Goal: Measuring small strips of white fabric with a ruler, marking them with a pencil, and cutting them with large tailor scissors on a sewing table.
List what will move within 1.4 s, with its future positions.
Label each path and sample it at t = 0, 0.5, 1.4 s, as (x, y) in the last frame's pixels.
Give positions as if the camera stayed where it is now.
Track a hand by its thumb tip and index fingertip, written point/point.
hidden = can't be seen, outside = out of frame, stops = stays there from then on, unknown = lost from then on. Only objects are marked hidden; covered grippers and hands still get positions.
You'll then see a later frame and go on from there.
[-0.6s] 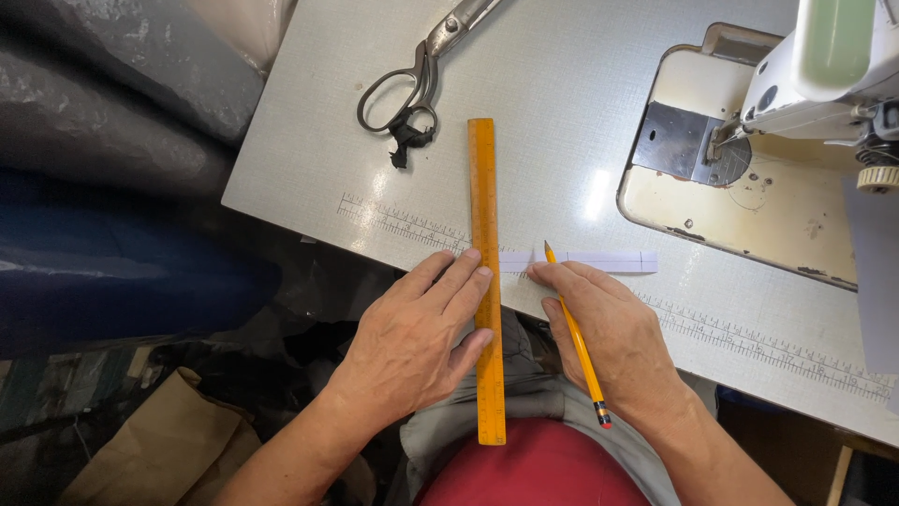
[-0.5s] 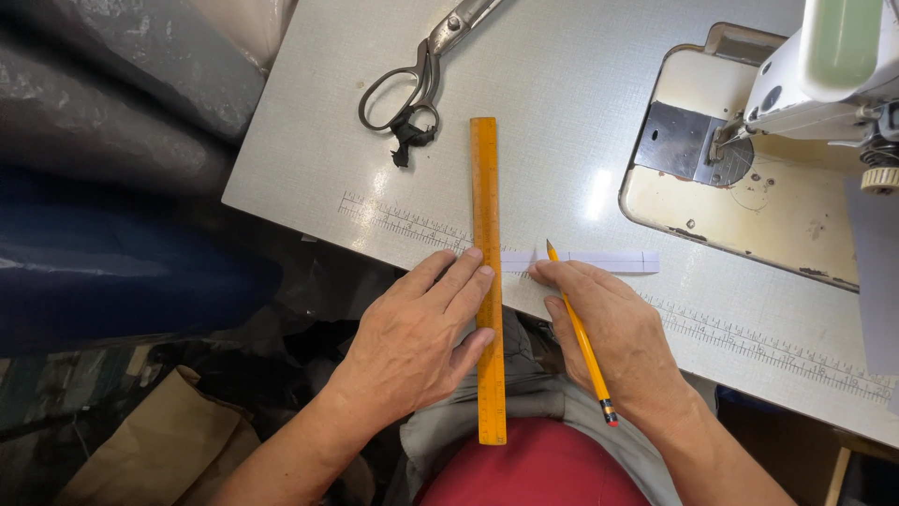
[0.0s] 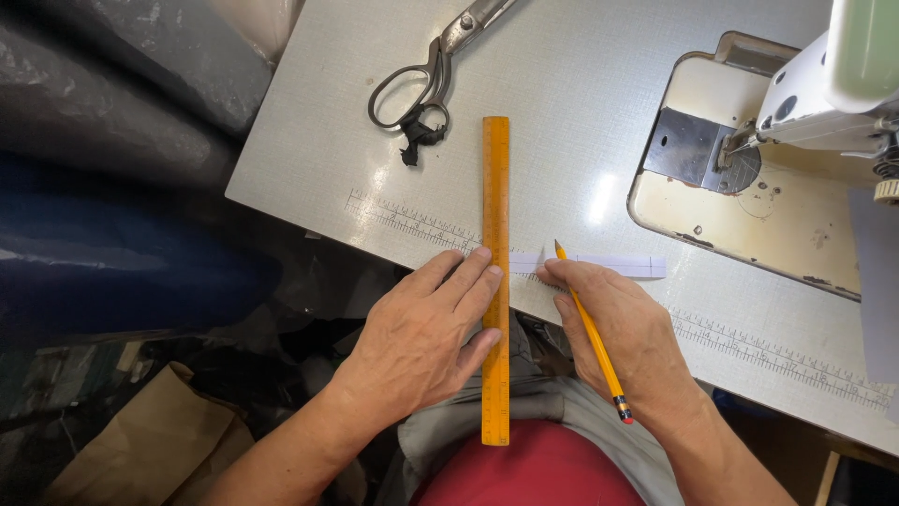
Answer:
yellow pencil: (593, 333) (603, 316) (580, 315)
right hand: (565, 295)/(549, 270) (555, 285)/(547, 259) (539, 288)/(523, 272)

